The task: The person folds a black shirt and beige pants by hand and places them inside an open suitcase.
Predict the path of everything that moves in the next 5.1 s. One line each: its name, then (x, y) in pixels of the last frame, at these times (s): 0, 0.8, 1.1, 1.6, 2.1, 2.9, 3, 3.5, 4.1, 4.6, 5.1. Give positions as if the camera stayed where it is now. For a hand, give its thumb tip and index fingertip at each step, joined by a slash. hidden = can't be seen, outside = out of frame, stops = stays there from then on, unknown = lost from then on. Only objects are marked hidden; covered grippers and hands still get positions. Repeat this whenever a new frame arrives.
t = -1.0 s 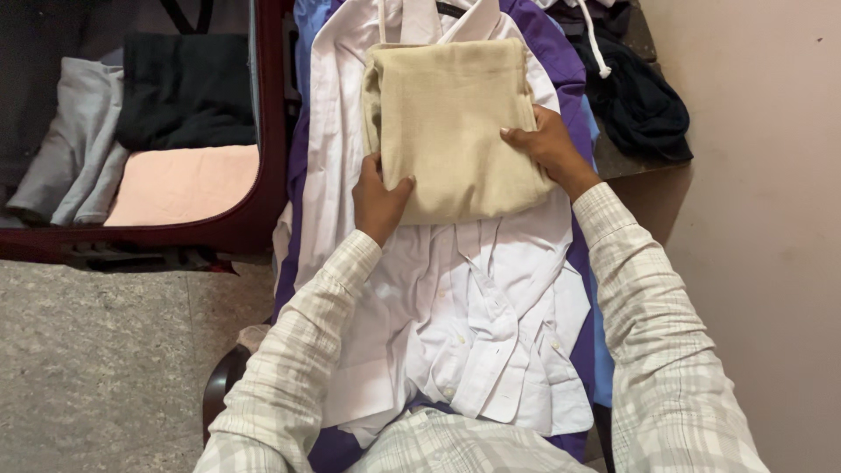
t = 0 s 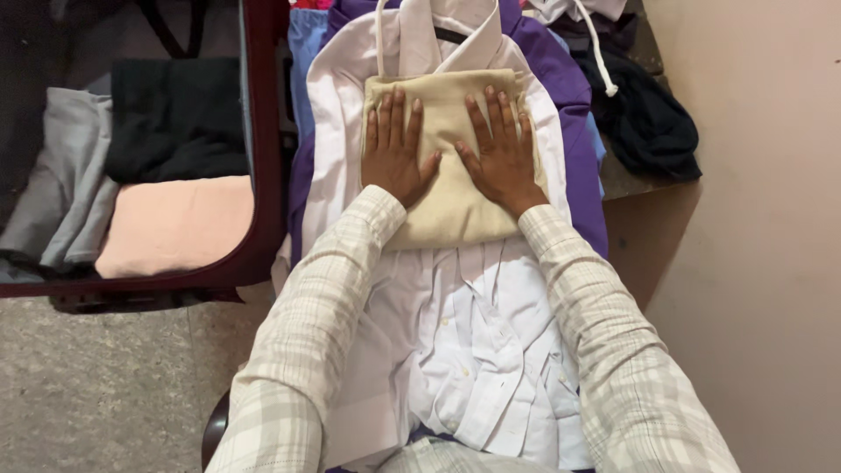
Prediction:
folded beige pants: (449, 160) (460, 160) (461, 164) (458, 187) (450, 214) (452, 221) (451, 222) (467, 172) (457, 160) (455, 171) (457, 208)
left hand: (437, 154)/(414, 97) (415, 193)/(381, 181) (414, 200)/(381, 172) (411, 215)/(391, 184) (395, 257)/(379, 228) (363, 253)/(406, 232) (375, 249)/(421, 237) (385, 189)/(380, 185) (392, 154)/(365, 156) (454, 224)/(417, 206) (417, 201)/(410, 180)
right hand: (459, 146)/(471, 97) (521, 183)/(531, 182) (523, 181)/(525, 180) (507, 212)/(510, 200) (509, 260)/(515, 230) (533, 254)/(506, 232) (526, 246)/(496, 239) (535, 195)/(530, 186) (508, 165)/(527, 165) (512, 167)/(532, 149) (508, 259)/(516, 230)

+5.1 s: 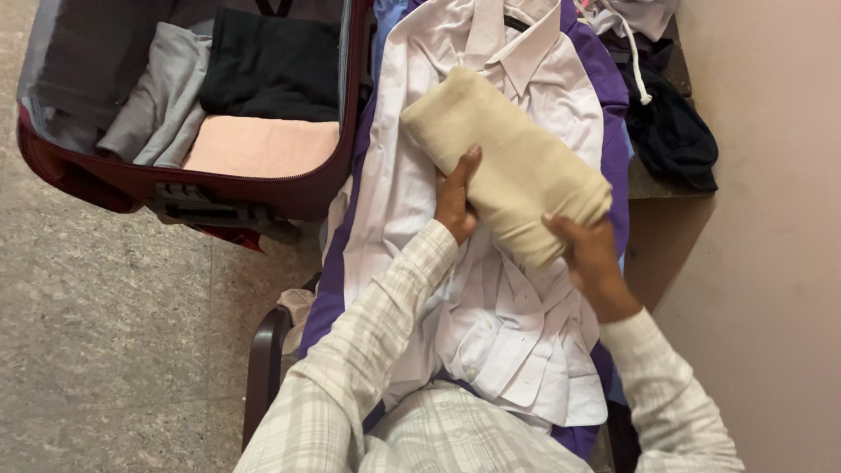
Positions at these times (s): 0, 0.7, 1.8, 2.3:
folded beige pants: (507, 167) outside outside outside
left hand: (475, 152)/(464, 141) outside outside outside
right hand: (548, 217)/(556, 196) outside unknown

